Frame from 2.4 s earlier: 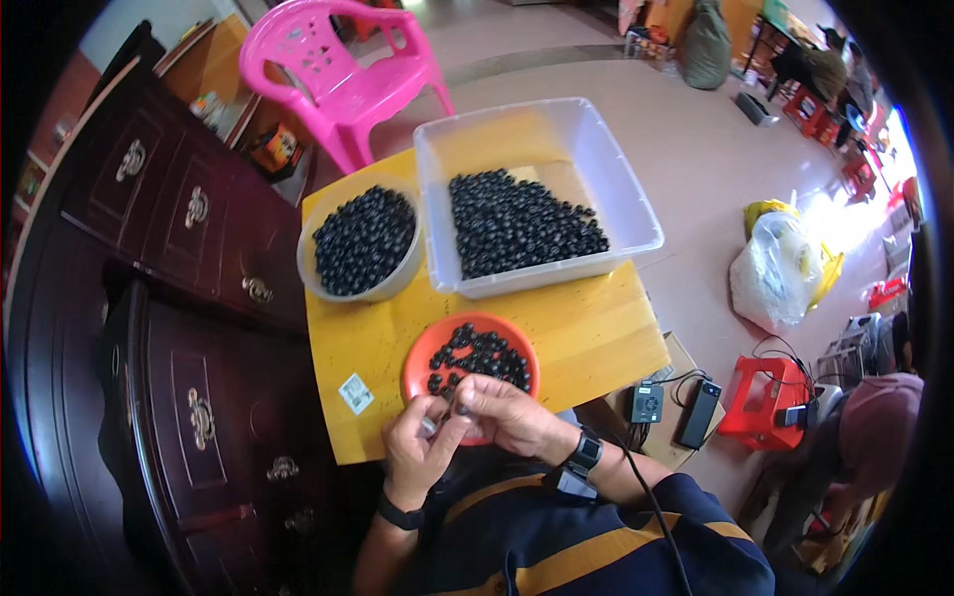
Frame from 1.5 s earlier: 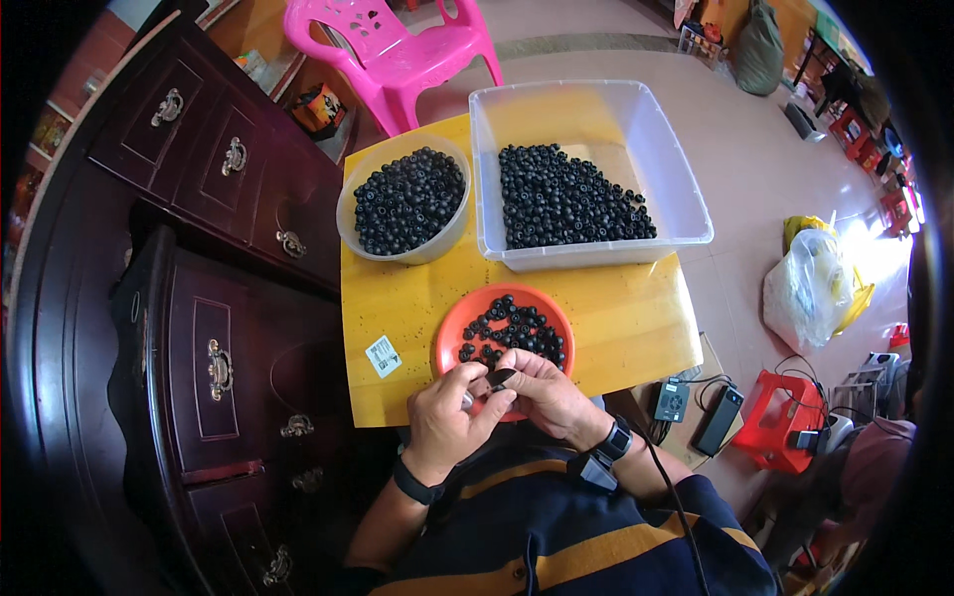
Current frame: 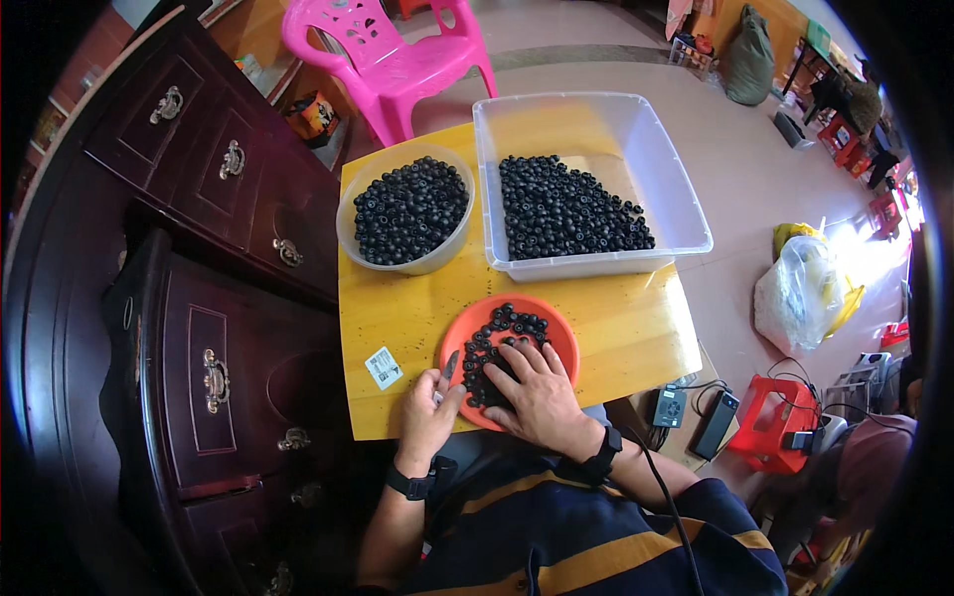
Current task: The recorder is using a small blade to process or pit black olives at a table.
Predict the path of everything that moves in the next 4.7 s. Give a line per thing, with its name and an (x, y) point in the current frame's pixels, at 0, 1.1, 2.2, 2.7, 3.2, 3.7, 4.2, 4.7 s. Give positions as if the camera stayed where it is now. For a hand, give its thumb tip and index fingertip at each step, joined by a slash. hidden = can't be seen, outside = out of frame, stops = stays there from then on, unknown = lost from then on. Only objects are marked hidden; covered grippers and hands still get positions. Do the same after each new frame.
small knife blade: (447, 371) (454, 370) (451, 388) (487, 465) (491, 514) (504, 523) (563, 515) (598, 518)
handful of black olives: (514, 358) (509, 366) (519, 381) (539, 407) (515, 444) (525, 454) (560, 444) (568, 450)
left hand: (462, 388)/(447, 384) (469, 388)/(455, 384) (470, 407)/(445, 384) (515, 474)/(497, 449) (521, 522)/(507, 505) (529, 530)/(509, 520) (586, 514)/(568, 516) (602, 521)/(591, 519)
right hand: (493, 409)/(492, 365) (503, 387)/(505, 365) (517, 396)/(530, 381) (553, 384)/(534, 401) (515, 458)/(498, 471) (531, 472)/(517, 480) (591, 459)/(579, 464) (604, 465)/(593, 471)

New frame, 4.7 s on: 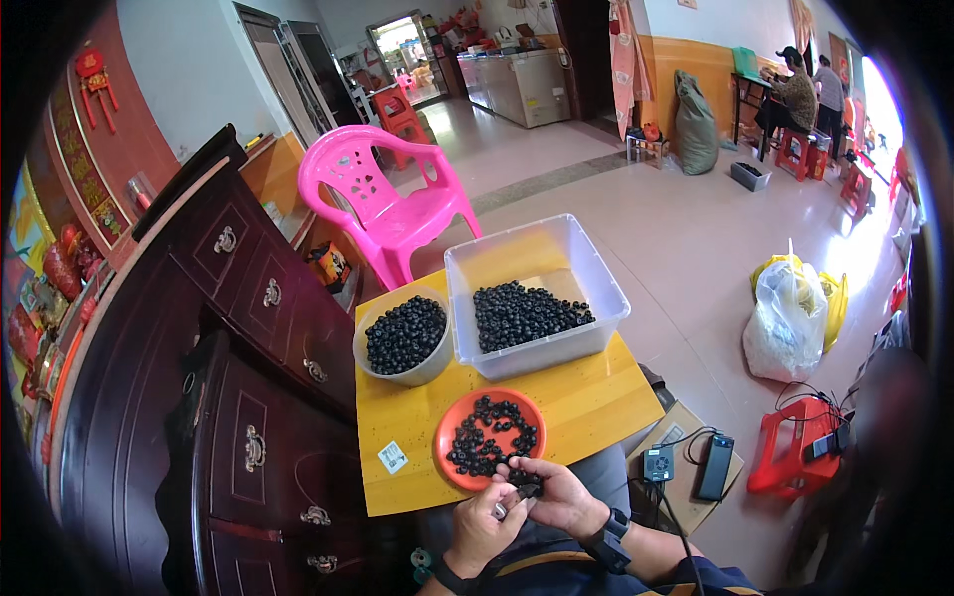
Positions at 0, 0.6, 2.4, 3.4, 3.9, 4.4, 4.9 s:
small knife blade: (520, 495) (492, 485) (442, 441) (437, 446) (449, 468) (458, 500) (465, 482)
handful of black olives: (526, 481) (502, 474) (463, 451) (475, 450) (474, 490) (480, 520) (488, 502)
left hand: (525, 498)/(513, 494) (501, 490)/(489, 485) (448, 444)/(440, 430) (448, 454)/(435, 444) (461, 477)/(443, 477) (466, 507)/(447, 510) (474, 488)/(461, 485)
right hand: (525, 459)/(515, 463) (500, 453)/(490, 456) (451, 430)/(444, 441) (471, 427)/(464, 432) (463, 467)/(463, 471) (467, 494)/(467, 498) (472, 481)/(473, 484)

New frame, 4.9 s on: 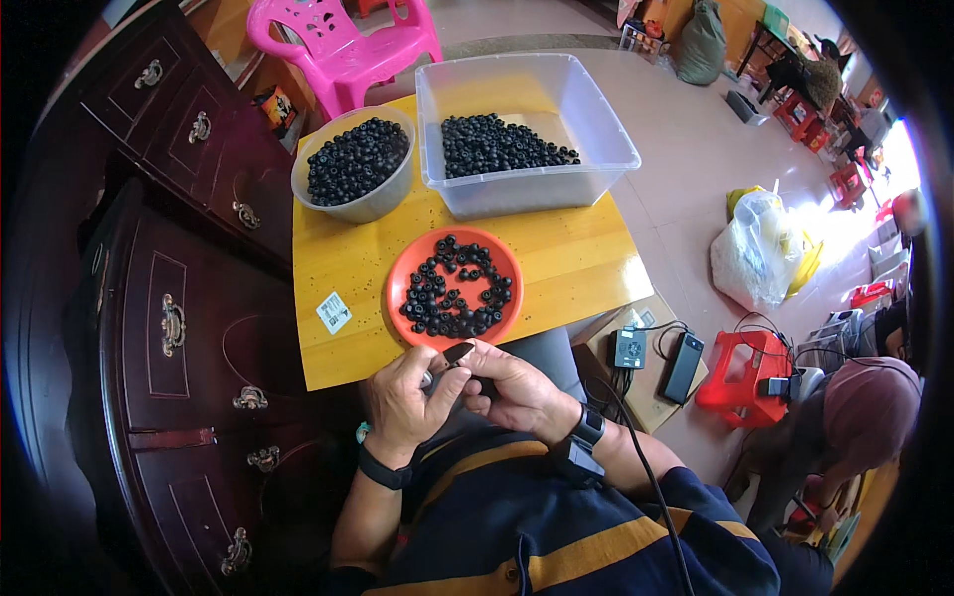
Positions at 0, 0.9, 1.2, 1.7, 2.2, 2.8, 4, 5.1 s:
small knife blade: (452, 356) (486, 310) (478, 289) (411, 189) hidden hidden (420, 295) (492, 288)
handful of black olives: (486, 387) (518, 342) (505, 313) (480, 303) (432, 332) (440, 322) (458, 303) (540, 296)
left hand: (467, 367)/(444, 361) (501, 321)/(472, 322) (476, 295)/(469, 283) (399, 209)/(385, 181) (452, 384)/(449, 346) (454, 342)/(445, 327) (433, 299)/(428, 282) (514, 277)/(511, 268)
right hand: (463, 354)/(463, 359) (500, 308)/(497, 309) (487, 279)/(484, 285) (474, 270)/(463, 281) (426, 306)/(419, 319) (445, 300)/(431, 306) (458, 275)/(435, 274) (524, 259)/(517, 265)

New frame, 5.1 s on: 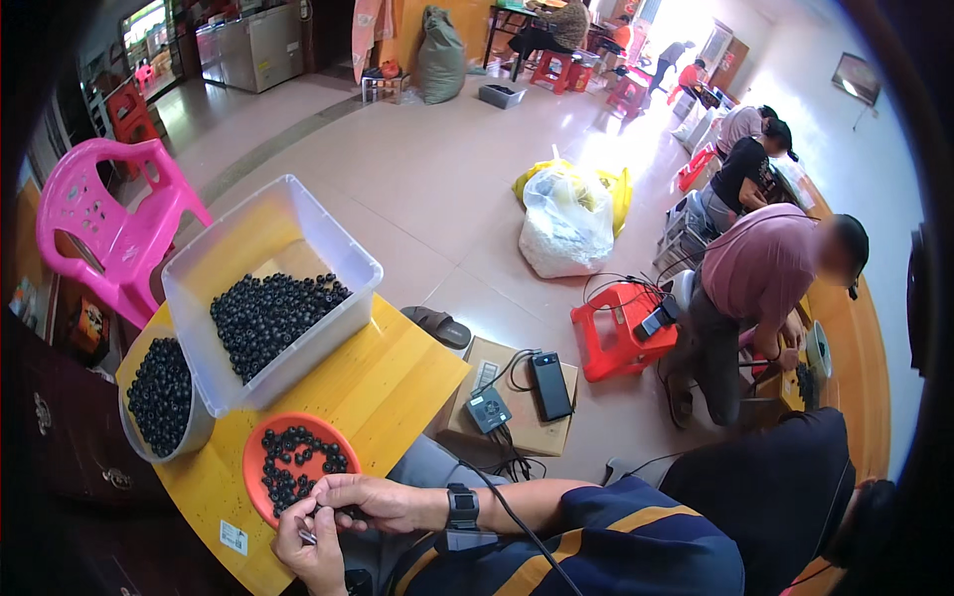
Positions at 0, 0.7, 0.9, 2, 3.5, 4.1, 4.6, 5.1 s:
small knife blade: (310, 533) (320, 521) (311, 517) (292, 543) (175, 521) (301, 553) (288, 551) (283, 562)
handful of black olives: (352, 513) (366, 499) (361, 493) (330, 551) (314, 546) (319, 560) (316, 558) (310, 563)
left hand: (320, 510)/(312, 506) (336, 499)/(330, 501) (324, 502)/(316, 499) (313, 551)/(296, 556) (190, 532)/(171, 517) (297, 562)/(283, 545) (295, 560)/(276, 550) (291, 565)/(271, 556)
right hand: (317, 491)/(315, 499) (334, 477)/(338, 486) (332, 472)/(334, 480) (301, 535)/(297, 535) (293, 523)/(277, 529) (288, 536)/(267, 541) (294, 539)/(274, 539) (284, 546)/(280, 546)

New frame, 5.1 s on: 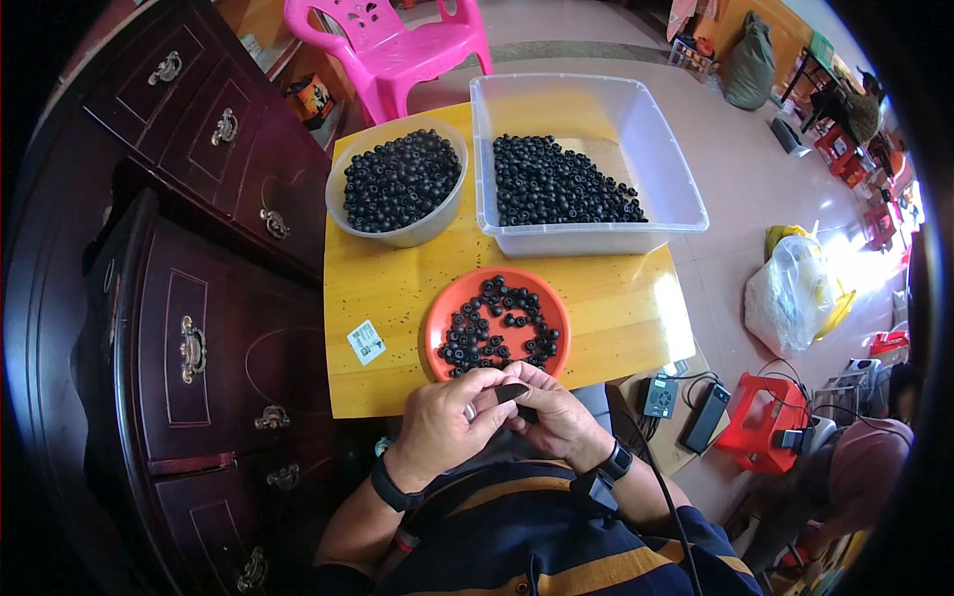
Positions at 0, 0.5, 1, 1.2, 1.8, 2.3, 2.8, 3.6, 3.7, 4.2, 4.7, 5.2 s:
small knife blade: (505, 393) (502, 410) (487, 402) (498, 386) (509, 388) (502, 387) (411, 227) (607, 395) (607, 394) (620, 390) (613, 383) (585, 386)
handful of black olives: (526, 411) (531, 419) (538, 410) (539, 414) (538, 416) (534, 408) (542, 415) (612, 394) (613, 391) (624, 397) (623, 395) (615, 392)
single black olive: hidden hidden (516, 385) (515, 390) (512, 396) (510, 387) (423, 216) hidden hidden hidden hidden hidden
left hand: (507, 401)/(501, 381) (508, 404)/(501, 385) (509, 405)/(490, 382) (522, 404)/(496, 377) (527, 404)/(490, 397) (514, 393)/(501, 378) (435, 264)/(418, 237) (616, 389)/(625, 368) (617, 388)/(626, 367) (636, 384)/(634, 368) (637, 376)/(632, 360) (609, 372)/(603, 360)
right hand: (515, 379)/(506, 377) (516, 379)/(508, 382) (528, 368)/(519, 376) (527, 372)/(518, 379) (521, 382)/(516, 383) (521, 367)/(514, 374) (539, 381)/(519, 383) (613, 356)/(594, 351) (615, 355)/(594, 350) (619, 360)/(608, 360) (617, 352)/(609, 362) (606, 355)/(602, 363)

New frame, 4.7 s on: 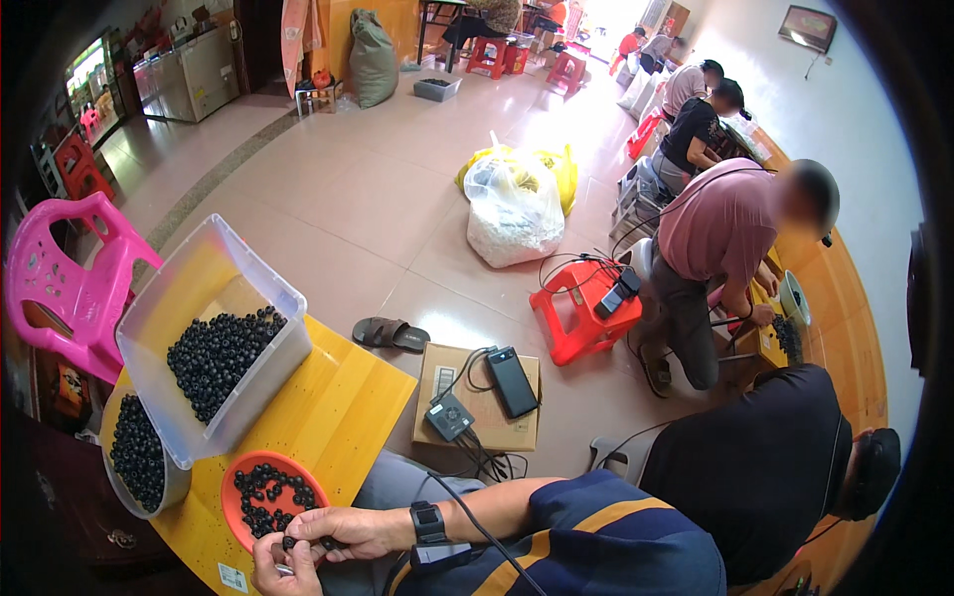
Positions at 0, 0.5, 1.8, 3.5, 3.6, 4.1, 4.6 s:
small knife blade: (285, 566) (285, 571) outside (167, 579) (134, 573) (277, 595) outside
handful of black olives: (329, 542) (322, 545) outside outside stops
single black olive: (289, 542) hidden (269, 592) (165, 572) hidden hidden hidden
left hand: (302, 541)/(288, 534) (292, 546)/(282, 541) outside (186, 587)/(173, 583) (155, 579)/(130, 564) outside/(262, 590) outside
right hand: (288, 524)/(293, 533) (285, 531)/(289, 538) (264, 580)/(265, 585) (265, 584)/(262, 590) (263, 580)/(258, 589) (253, 571)/(245, 587) (261, 586)/(248, 591)

